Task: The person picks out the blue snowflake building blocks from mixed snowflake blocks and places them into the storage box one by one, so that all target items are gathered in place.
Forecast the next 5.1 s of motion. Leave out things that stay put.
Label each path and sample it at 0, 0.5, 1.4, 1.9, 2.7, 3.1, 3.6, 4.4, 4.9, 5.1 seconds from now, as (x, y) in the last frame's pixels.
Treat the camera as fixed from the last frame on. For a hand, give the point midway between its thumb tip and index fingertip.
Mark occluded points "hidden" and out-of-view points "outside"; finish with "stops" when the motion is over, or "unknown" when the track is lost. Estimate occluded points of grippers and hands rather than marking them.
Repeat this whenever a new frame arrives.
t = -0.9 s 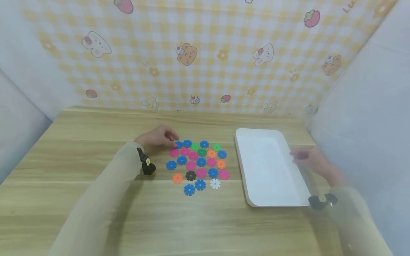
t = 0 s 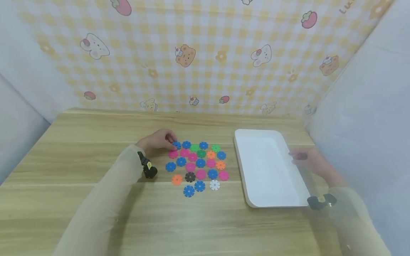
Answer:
blue snowflake block: (177, 145) (176, 145) (204, 140) (237, 149) (253, 169) (250, 176) stops
left hand: (173, 145) (172, 142) (202, 137) (237, 144) (257, 166) (254, 174) (251, 175) (240, 155) (222, 156) (221, 156)

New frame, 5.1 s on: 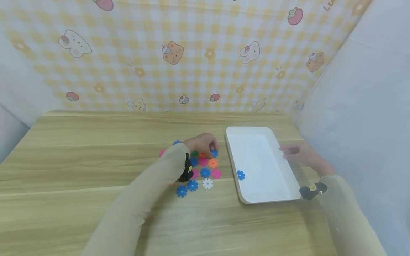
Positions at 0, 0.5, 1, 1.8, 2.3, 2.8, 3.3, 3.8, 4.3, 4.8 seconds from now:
blue snowflake block: (215, 153) (215, 153) (215, 152) (221, 151) (238, 157) (241, 162) (239, 163) stops
left hand: (213, 155) (213, 155) (213, 154) (220, 150) (238, 154) (242, 159) (239, 160) (239, 162) (238, 145) (203, 139)

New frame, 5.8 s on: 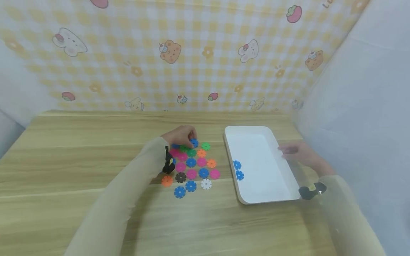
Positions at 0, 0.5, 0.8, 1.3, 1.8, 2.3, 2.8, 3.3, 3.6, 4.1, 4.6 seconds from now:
blue snowflake block: (194, 143) (197, 143) (202, 139) (218, 140) (238, 145) (238, 154) (236, 155) stops
left hand: (191, 143) (194, 141) (199, 137) (216, 136) (237, 142) (238, 150) (234, 151) (234, 152) (237, 149) (223, 137) (187, 139)

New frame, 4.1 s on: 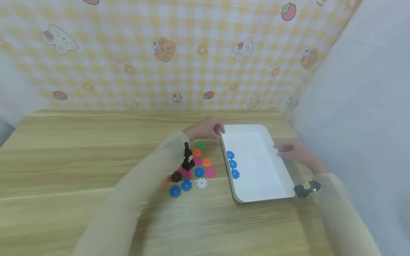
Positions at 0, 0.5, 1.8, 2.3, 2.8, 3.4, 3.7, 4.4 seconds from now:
blue snowflake block: (171, 144) (171, 144) (171, 143) (177, 142) (201, 139) (228, 140) (231, 141) (230, 144)
left hand: (219, 136) (182, 138) (168, 144) (174, 139) (200, 136) (227, 137) (232, 138) (230, 141)

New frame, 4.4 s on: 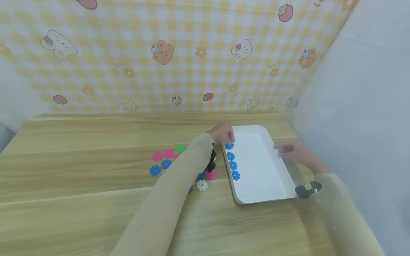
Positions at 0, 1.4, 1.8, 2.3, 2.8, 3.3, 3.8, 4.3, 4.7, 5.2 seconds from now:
blue snowflake block: (186, 164) (186, 164) (186, 164) (186, 164) (186, 164) (187, 163) (186, 163) (189, 160) (206, 152) (225, 139)
left hand: (230, 142) (230, 142) (228, 137) (199, 148) (184, 163) (184, 164) (182, 163) (186, 157) (202, 150) (222, 136)

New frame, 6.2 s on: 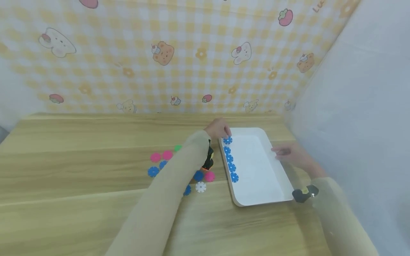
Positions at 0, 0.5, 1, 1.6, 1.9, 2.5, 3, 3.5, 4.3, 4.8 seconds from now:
blue snowflake block: (199, 176) (199, 176) (199, 176) (199, 176) (199, 176) (199, 176) (199, 176) (198, 174) (203, 174) (240, 168)

